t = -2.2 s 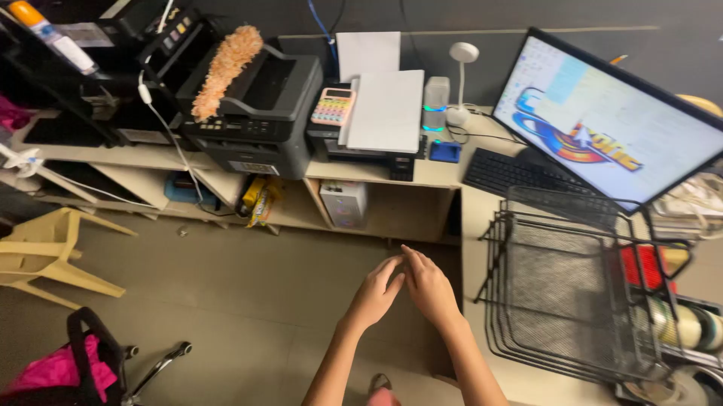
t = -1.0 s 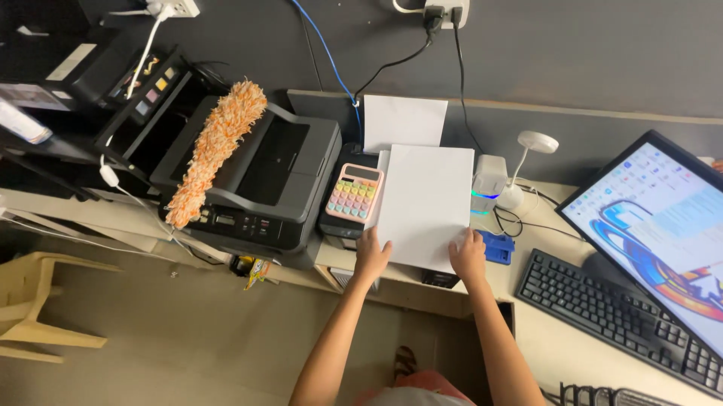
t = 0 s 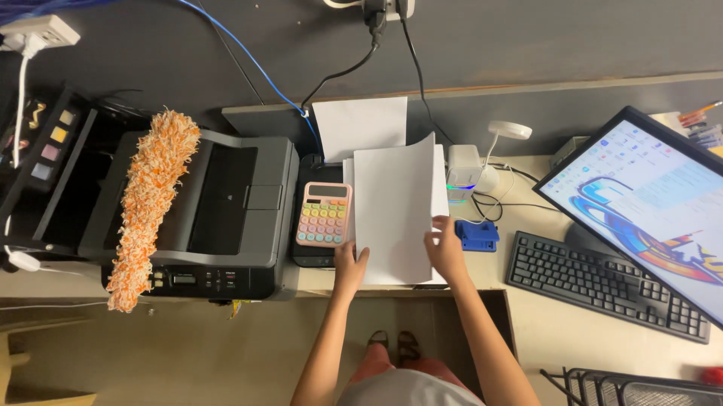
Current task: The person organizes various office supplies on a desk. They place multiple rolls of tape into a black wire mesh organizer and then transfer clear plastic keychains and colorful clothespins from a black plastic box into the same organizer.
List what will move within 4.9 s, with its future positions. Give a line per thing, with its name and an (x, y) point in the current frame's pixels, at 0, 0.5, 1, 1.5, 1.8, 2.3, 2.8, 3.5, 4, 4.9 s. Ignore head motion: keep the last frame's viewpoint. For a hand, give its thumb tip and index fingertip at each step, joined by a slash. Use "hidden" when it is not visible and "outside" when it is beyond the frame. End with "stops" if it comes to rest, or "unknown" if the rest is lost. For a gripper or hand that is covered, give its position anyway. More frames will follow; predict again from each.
stack of white paper: (393, 212) (385, 205) (398, 213) (392, 208) (395, 208) (402, 199) stops
black wire mesh organizer: (644, 389) (644, 389) (644, 389) (644, 389) (644, 389) (644, 389) (644, 389) outside outside outside
left hand: (368, 250)/(357, 242) (366, 254)/(358, 245) (368, 256)/(360, 241) (366, 251)/(361, 240) (369, 255)/(355, 236) (411, 279)/(411, 252) outside outside outside/(676, 395) (615, 385)/(601, 333)
right hand: (427, 235)/(437, 219) (396, 242)/(402, 220) (440, 246)/(454, 228) (440, 246)/(449, 238) (435, 249)/(450, 233) (451, 274)/(475, 254) outside outside outside outside

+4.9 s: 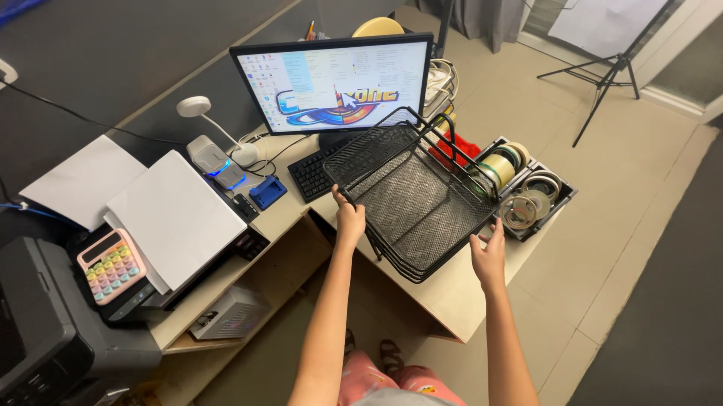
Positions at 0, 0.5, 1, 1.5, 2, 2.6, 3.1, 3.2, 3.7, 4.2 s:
black wire mesh organizer: (409, 197) (406, 196) (425, 187) stops
black plastic box: (521, 187) (521, 187) (521, 187) (521, 187) (516, 161) (520, 194) (545, 177) (546, 179) (537, 195) (523, 209)
left hand: (357, 205)/(330, 186) (359, 205)/(328, 188) (419, 236)/(414, 213) (545, 240)/(558, 235) (530, 198)/(521, 179) (529, 195)/(522, 185) (570, 184)/(558, 177) (574, 185)/(561, 179) (584, 197)/(571, 198) (584, 202)/(568, 203)
right hand: (472, 235)/(501, 217) (455, 240)/(486, 216) (481, 264)/(509, 244) (549, 252)/(559, 236) (574, 217)/(572, 205) (557, 210)/(567, 212) (596, 168)/(600, 160) (600, 163)/(601, 154) (575, 156)/(564, 144) (539, 163)/(523, 151)

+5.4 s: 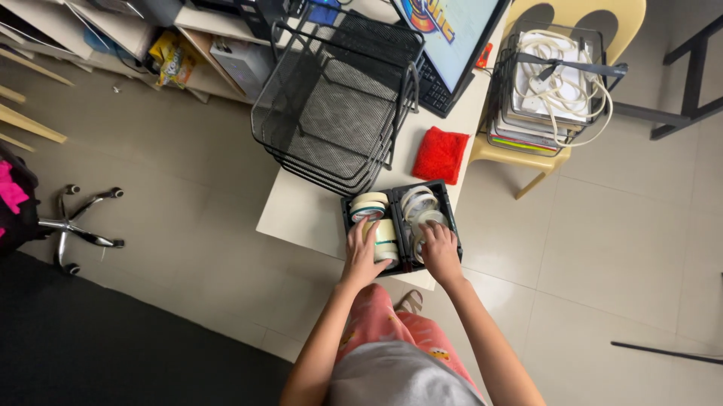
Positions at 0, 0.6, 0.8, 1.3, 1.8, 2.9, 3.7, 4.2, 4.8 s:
wide yellowish packing tape roll: (383, 231) (383, 231) (383, 231) (383, 231) (383, 231) (364, 217) (308, 105) (286, 100) (286, 100)
pair of cream masking tape rolls: (368, 205) (368, 205) (368, 205) (368, 205) (368, 205) (368, 205) (368, 205) (368, 205) (360, 221)
left hand: (390, 260)/(376, 220) (280, 149)/(246, 145) (283, 144)/(252, 134) (297, 157)/(268, 142) (299, 185)/(281, 163) (365, 230)/(358, 207) (325, 179)/(329, 174) (359, 218)/(361, 193) (363, 220)/(367, 219)
right hand: (425, 247)/(421, 223) (344, 177)/(367, 159) (355, 173)/(370, 154) (369, 165)/(381, 149) (379, 167)/(391, 152) (370, 236)/(373, 200) (325, 111)/(338, 96) (374, 233)/(370, 222) (372, 266)/(362, 243)

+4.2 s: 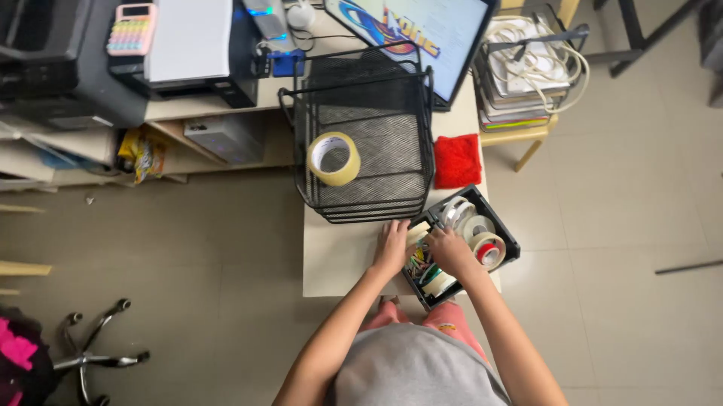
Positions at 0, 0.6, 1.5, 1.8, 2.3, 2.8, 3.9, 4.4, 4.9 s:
thin green tape roll: hidden hidden (451, 214) (423, 198) (408, 198) (398, 196) (394, 159) stops
clear tape roll with green core: hidden hidden (435, 220) (405, 204) (390, 203) (379, 201) (350, 192) stops
white tape roll: hidden hidden (422, 231) (396, 207) (386, 214) (375, 210) (353, 203) (351, 197) (352, 206)
thin green tape roll: hidden hidden (392, 228) (387, 208) (378, 218) (368, 216) (349, 211) (348, 203) (346, 213)
pair of cream masking tape rolls: (417, 235) (413, 247) (379, 230) (374, 211) (366, 221) (357, 223) (341, 223) (340, 217) (335, 221)
left hand: (414, 245)/(408, 221) (418, 245)/(419, 243) (385, 233)/(392, 227) (390, 225)/(396, 206) (380, 223)/(389, 208) (373, 223)/(381, 205) (327, 204)/(352, 195) (319, 212)/(352, 193) (346, 213)/(350, 194)
right hand: (434, 254)/(426, 246) (443, 288)/(423, 268) (434, 239)/(445, 219) (404, 225)/(416, 209) (402, 218)/(401, 209) (396, 220)/(394, 201) (353, 214)/(351, 190) (362, 219)/(362, 200) (368, 211)/(368, 191)

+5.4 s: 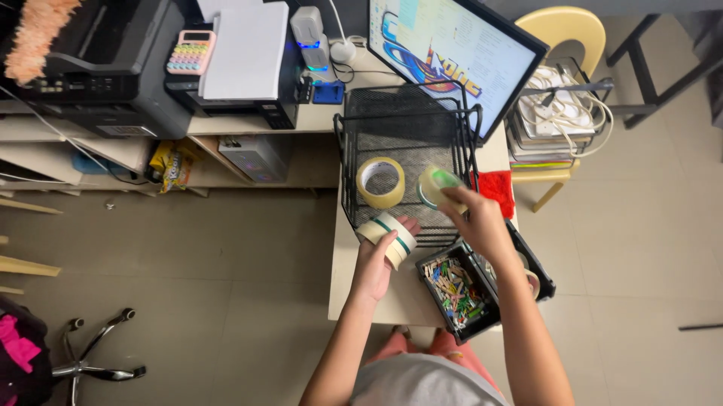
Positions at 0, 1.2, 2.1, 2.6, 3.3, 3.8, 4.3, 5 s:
clear tape roll with green core: (442, 187) (437, 139) stops
white tape roll: (398, 230) (439, 194) (481, 185) (480, 221) (448, 179) (395, 138) (413, 145) (371, 130)
thin green tape roll: (392, 236) (416, 205) (451, 188) (473, 235) (474, 203) (477, 187) (466, 186) (454, 186)
pair of cream masking tape rolls: (382, 242) (413, 217) (419, 174) (452, 189) (429, 179) (393, 132) (398, 141) (371, 125)
left hand: (393, 233)/(402, 218) (420, 208)/(425, 188) (435, 186)/(438, 190) (465, 218)/(470, 200) (452, 197)/(445, 185) (413, 160)/(409, 163) (405, 165)/(405, 152) (379, 149)/(378, 143)
right hand: (438, 208)/(442, 192) (434, 227)/(425, 205) (469, 217)/(465, 205) (479, 241)/(471, 224) (487, 192)/(473, 186) (483, 195)/(471, 201) (469, 194)/(458, 200) (456, 196)/(446, 202)

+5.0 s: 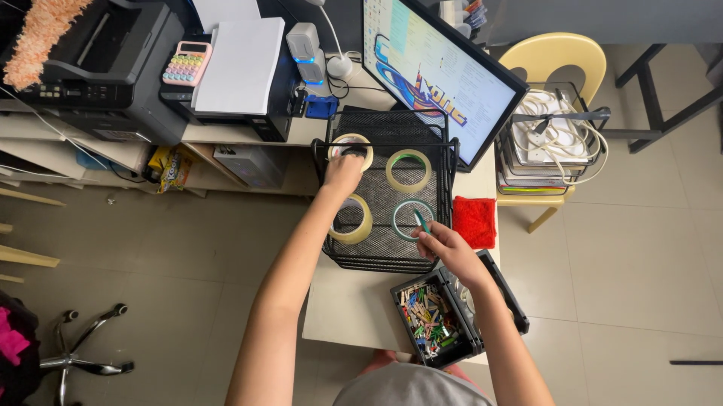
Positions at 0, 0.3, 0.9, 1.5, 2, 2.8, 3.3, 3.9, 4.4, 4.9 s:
clear tape roll with green core: (408, 171) (408, 171) (399, 178) (343, 214) (342, 206) (341, 207) (341, 207) (341, 207) (341, 207) hidden
thin green tape roll: (421, 222) (422, 223) (439, 226) (410, 213) (413, 209) stops
thin cream masking tape roll: (496, 332) (496, 332) (496, 332) (496, 332) (496, 332) (496, 332) (500, 318) (508, 314) (500, 287) (422, 220)
left hand: (359, 174)/(358, 167) (365, 183)/(357, 169) (406, 202)/(404, 193) (356, 241)/(351, 223) (357, 230)/(355, 214) (434, 251)/(435, 243) (464, 303)/(464, 294) (479, 284)/(475, 278) (462, 274)/(458, 251) (372, 180)/(360, 173)
right hand: (422, 233)/(412, 238) (422, 233)/(412, 237) (445, 230)/(431, 237) (400, 240)/(405, 227) (406, 233)/(409, 225) (434, 262)/(433, 250) (500, 313)/(493, 290) (512, 304)/(505, 289) (498, 279)/(494, 259) (435, 216)/(429, 202)

